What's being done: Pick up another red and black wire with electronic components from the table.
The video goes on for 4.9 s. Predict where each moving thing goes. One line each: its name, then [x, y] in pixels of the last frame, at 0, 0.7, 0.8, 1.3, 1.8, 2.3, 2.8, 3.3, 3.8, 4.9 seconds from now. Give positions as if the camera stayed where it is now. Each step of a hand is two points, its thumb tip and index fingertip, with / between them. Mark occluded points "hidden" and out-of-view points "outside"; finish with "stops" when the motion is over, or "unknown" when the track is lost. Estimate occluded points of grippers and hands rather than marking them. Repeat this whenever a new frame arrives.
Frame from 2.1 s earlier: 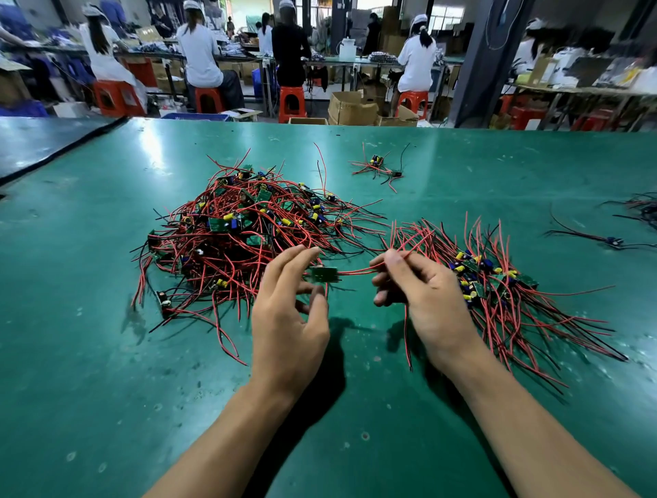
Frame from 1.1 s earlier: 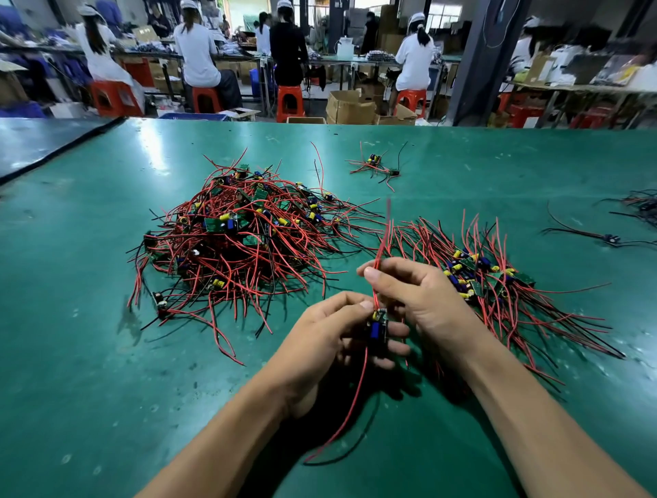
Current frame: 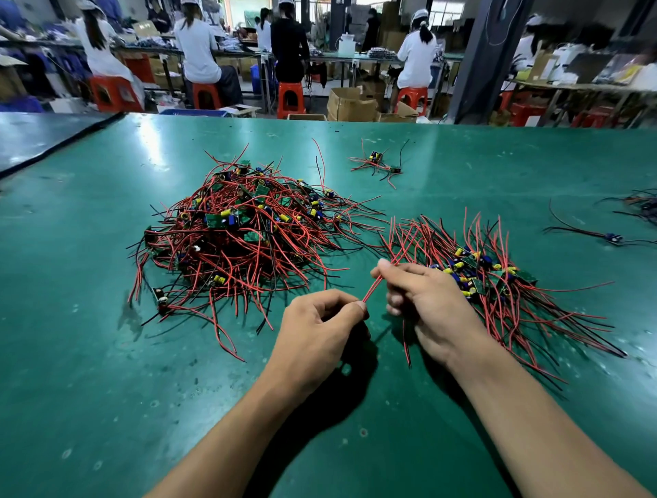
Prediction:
small circuit board with red and black wires: [352, 323] [351, 330] [350, 332] [346, 326] [354, 330] [348, 325] [341, 287] [335, 263] [362, 266] [367, 326]
left hand: [360, 306]/[369, 323] [359, 311]/[367, 325] [362, 312]/[367, 326] [355, 309]/[365, 319] [366, 312]/[371, 324] [358, 296]/[366, 315] [338, 272]/[351, 262] [337, 267]/[343, 252] [352, 282]/[362, 269] [370, 302]/[368, 312]
right hand: [379, 261]/[375, 274] [407, 246]/[400, 255] [415, 243]/[409, 253] [382, 257]/[367, 269] [406, 246]/[396, 266] [412, 230]/[376, 257] [361, 283]/[355, 284] [347, 274]/[348, 294] [375, 262]/[380, 285] [354, 285]/[352, 296]

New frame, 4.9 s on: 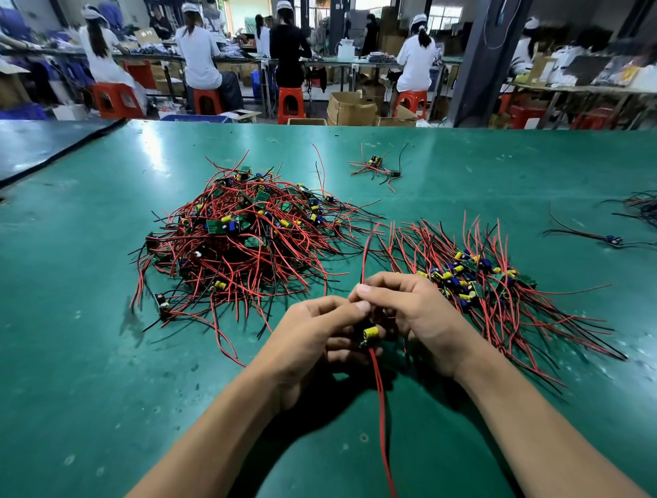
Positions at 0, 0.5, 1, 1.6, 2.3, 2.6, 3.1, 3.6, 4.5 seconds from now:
small circuit board with red and black wires: [368, 332] [356, 349] [355, 348] [353, 353] [349, 356] [345, 357] [357, 326] [360, 322] [401, 286]
left hand: [370, 308]/[368, 318] [369, 336]/[373, 341] [364, 331]/[374, 341] [374, 325]/[376, 341] [375, 333]/[374, 348] [372, 337]/[370, 352] [333, 277]/[369, 313] [318, 269]/[365, 303] [323, 285]/[320, 272]
right hand: [354, 291]/[352, 302] [359, 292]/[349, 298] [376, 271]/[367, 276] [370, 280]/[363, 291] [396, 258]/[394, 271] [403, 250]/[399, 277] [410, 239]/[393, 270] [392, 247]/[383, 267] [378, 283]/[380, 269]

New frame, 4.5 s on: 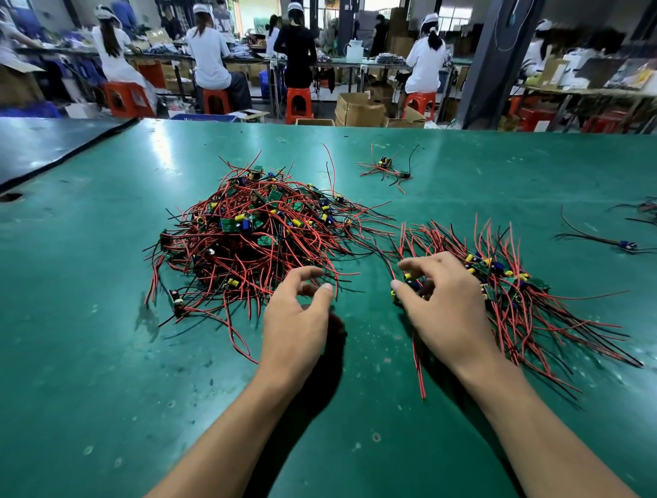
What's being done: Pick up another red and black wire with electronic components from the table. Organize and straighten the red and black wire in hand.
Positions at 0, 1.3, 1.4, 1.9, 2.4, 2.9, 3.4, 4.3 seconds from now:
small circuit board with red and black wires: hidden [368, 294] [372, 288] [392, 258] [401, 256] [384, 278] [375, 294] [372, 295]
small circuit board with red and black wires: hidden hidden hidden hidden [400, 307] [357, 298] hidden hidden
left hand: [335, 285]/[333, 272] [413, 326]/[424, 338] [399, 324]/[404, 329] [385, 318]/[378, 288] [371, 324]/[367, 317] [321, 303]/[326, 287] [346, 298]/[359, 281] [369, 305]/[367, 290]
right hand: [390, 284]/[392, 270] [372, 287]/[365, 289] [382, 270]/[374, 277] [407, 248]/[388, 257] [418, 248]/[402, 257] [401, 258]/[390, 272] [390, 256]/[375, 279] [369, 273]/[364, 295]

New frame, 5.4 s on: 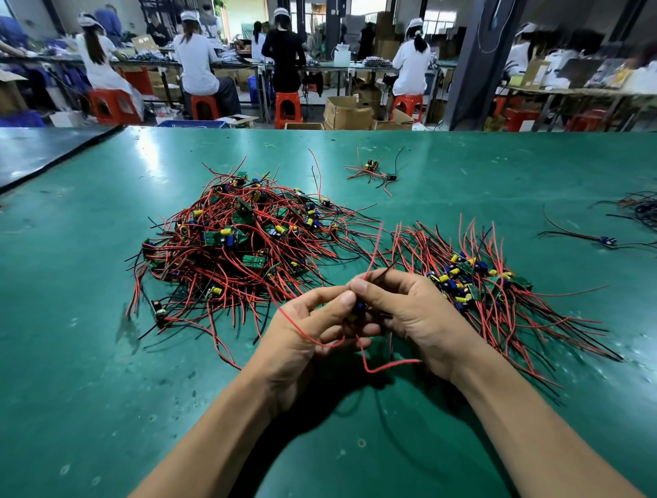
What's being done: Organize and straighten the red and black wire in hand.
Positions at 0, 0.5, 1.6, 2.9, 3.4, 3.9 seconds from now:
small circuit board with red and black wires: [357, 309] [357, 330] [351, 335] [351, 348] [347, 339] [354, 349]
left hand: [356, 302]/[361, 296] [357, 317]/[366, 320] [355, 316]/[364, 323] [362, 328]/[369, 337] [356, 319]/[368, 331] [377, 328]/[379, 338]
right hand: [350, 289]/[346, 290] [352, 286]/[339, 302] [349, 302]/[347, 302] [397, 257]/[394, 259] [352, 295]/[345, 305] [402, 257]/[390, 273]

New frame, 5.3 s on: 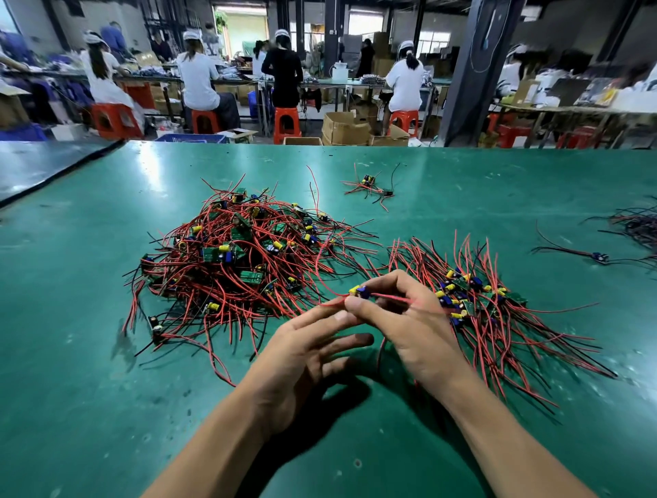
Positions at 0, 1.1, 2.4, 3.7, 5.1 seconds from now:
small circuit board with red and black wires: [359, 293] [362, 368] [346, 355] [352, 365] [342, 371]
left hand: [348, 318]/[360, 304] [376, 353]/[378, 344] [358, 336]/[355, 339] [362, 349]/[367, 353] [356, 357]/[361, 361]
right hand: [346, 303]/[361, 294] [337, 326]/[322, 328] [336, 319]/[339, 325] [395, 270]/[389, 286] [392, 279]/[400, 288]

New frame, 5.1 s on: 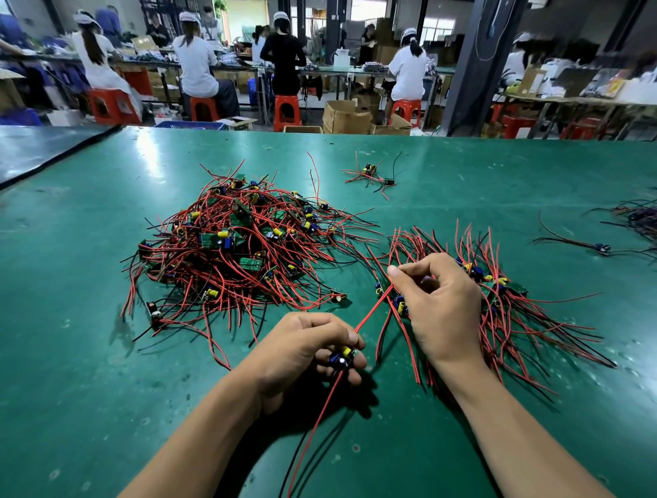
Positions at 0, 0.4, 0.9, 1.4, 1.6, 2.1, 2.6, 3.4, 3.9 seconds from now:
small circuit board with red and black wires: [342, 358] [342, 348] [338, 343] [344, 349] [346, 352] [346, 351] [346, 350] [340, 342] [416, 281]
left hand: [356, 344]/[361, 348] [354, 332]/[359, 335] [350, 326]/[354, 328] [352, 333]/[360, 340] [354, 334]/[362, 341] [358, 333]/[364, 340] [357, 335]/[362, 339] [347, 320]/[353, 325] [325, 280]/[350, 290]
right hand: [394, 266]/[402, 276] [373, 274]/[362, 273] [340, 308]/[334, 312] [352, 303]/[339, 315] [364, 297]/[348, 304] [381, 281]/[369, 279] [395, 271]/[386, 260] [401, 251]/[386, 271] [393, 265]/[398, 255]

